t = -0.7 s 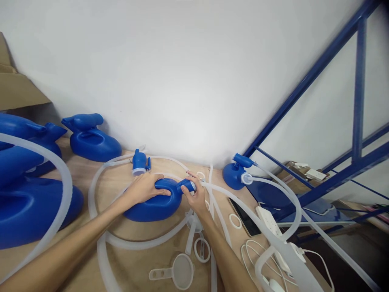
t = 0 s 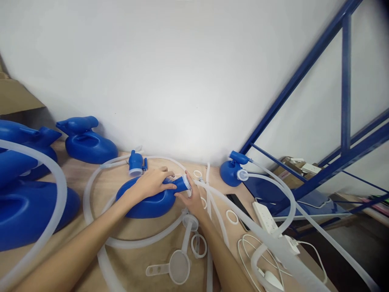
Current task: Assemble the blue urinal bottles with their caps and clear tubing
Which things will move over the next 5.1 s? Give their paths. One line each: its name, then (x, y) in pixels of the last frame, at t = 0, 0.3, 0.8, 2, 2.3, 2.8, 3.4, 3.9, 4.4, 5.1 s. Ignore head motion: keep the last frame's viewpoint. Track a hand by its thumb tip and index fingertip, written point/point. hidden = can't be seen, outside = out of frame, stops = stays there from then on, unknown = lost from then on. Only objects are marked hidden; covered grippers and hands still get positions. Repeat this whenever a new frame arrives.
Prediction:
blue urinal bottle: (150, 201) (149, 202) (148, 203) (149, 209) stops
clear corrugated tube with screw cap: (250, 225) (251, 223) (250, 217) (250, 214) (249, 213) (249, 217) (247, 221) (248, 221) (242, 221) (243, 219)
left hand: (176, 185)/(176, 175) (173, 181)/(175, 179) (172, 182)/(175, 180) (181, 191)/(187, 174) (182, 191)/(187, 174) (181, 192)/(187, 173) (179, 187)/(178, 170) (176, 187)/(178, 182) (178, 189)/(177, 185) (175, 187)/(177, 186)
right hand: (175, 193)/(184, 172) (176, 193)/(182, 175) (178, 189)/(182, 174) (190, 177)/(179, 174) (190, 178)/(180, 174) (187, 175)/(182, 174) (194, 179)/(187, 170) (183, 181)/(186, 176) (183, 187)/(186, 177) (178, 180)/(196, 171)

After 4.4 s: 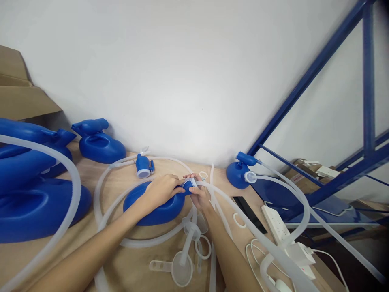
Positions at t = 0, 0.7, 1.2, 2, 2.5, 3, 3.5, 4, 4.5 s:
blue urinal bottle: (156, 206) (156, 206) (156, 206) (156, 206) (158, 205) (160, 197) (163, 192) stops
blue funnel attachment with clear cap: (143, 165) (143, 165) (143, 165) (143, 165) (143, 165) (142, 163) (138, 125) (165, 168) (165, 165)
clear corrugated tube with screw cap: (250, 225) (253, 224) (252, 224) (252, 225) (253, 224) (252, 225) (253, 227) (253, 225) (263, 223)
left hand: (184, 190)/(183, 186) (181, 188)/(183, 187) (178, 186)/(179, 186) (176, 186)/(180, 188) (176, 177)/(175, 176) (153, 171)/(148, 165) (138, 134)/(133, 118) (159, 182)/(165, 168) (156, 178)/(167, 154)
right hand: (189, 188)/(192, 178) (184, 181)/(202, 172) (184, 180)/(202, 173) (186, 182)/(199, 176) (185, 183)/(203, 175) (187, 182)/(207, 175) (189, 180)/(206, 177) (190, 180)/(207, 174) (184, 185)/(195, 175)

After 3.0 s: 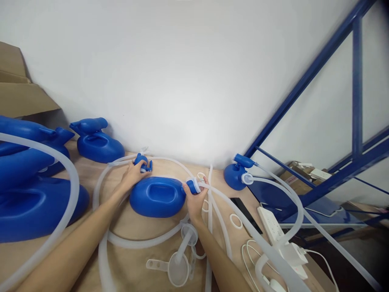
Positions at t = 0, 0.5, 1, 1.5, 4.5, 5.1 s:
blue urinal bottle: (159, 197) (162, 192) (163, 194) (163, 193) (162, 189) (162, 189)
blue funnel attachment with clear cap: (141, 163) (140, 126) (165, 169) (165, 166) (163, 162) (163, 162)
clear corrugated tube with screw cap: (248, 225) (248, 227) (249, 225) (259, 223) (261, 220) (260, 236)
left hand: (151, 172)/(147, 166) (139, 135)/(134, 118) (158, 182)/(165, 168) (155, 178)/(166, 155) (140, 167)/(133, 163) (176, 174)/(179, 162)
right hand: (186, 182)/(205, 176) (188, 181)/(204, 177) (188, 180)/(205, 175) (182, 185)/(194, 176) (372, 205)/(316, 189) (208, 181)/(204, 177)

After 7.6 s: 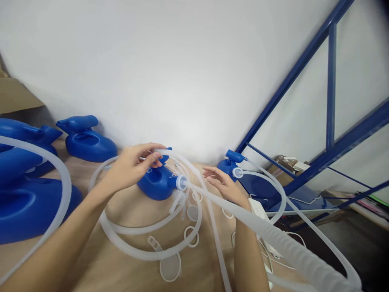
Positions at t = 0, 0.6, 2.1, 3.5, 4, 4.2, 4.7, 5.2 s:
blue urinal bottle: (157, 183) (157, 183) (158, 196) stops
blue funnel attachment with clear cap: (159, 159) (159, 159) (158, 168) stops
clear corrugated tube with screw cap: (249, 219) (249, 219) (245, 242) (235, 228) (239, 228) (239, 229) (244, 229) (239, 227)
left hand: (163, 153)/(166, 150) (163, 155)/(165, 152) (157, 172)/(158, 162) (161, 175)/(158, 164) stops
right hand: (206, 178)/(201, 170) (207, 175)/(204, 171) (193, 167)/(189, 167) (176, 162)/(179, 171) (182, 164)/(179, 169) (181, 158)/(180, 171) (178, 157)/(179, 172) (180, 164)/(178, 169)

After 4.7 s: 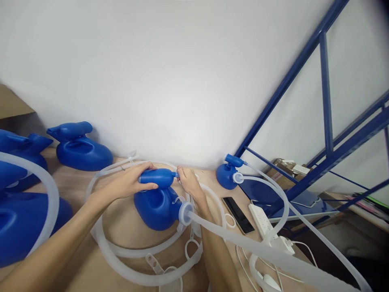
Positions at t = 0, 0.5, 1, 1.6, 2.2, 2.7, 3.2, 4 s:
clear corrugated tube with screw cap: (249, 244) (245, 242) (243, 240) (240, 238) (242, 242) (239, 242) (241, 243) (241, 236)
right hand: (177, 164)/(177, 180) (179, 172)/(177, 177) (176, 173)/(174, 178) (176, 175)/(173, 174) (178, 179)/(174, 166) (174, 179)/(171, 169) (173, 178)/(171, 169) (180, 179)/(177, 167)

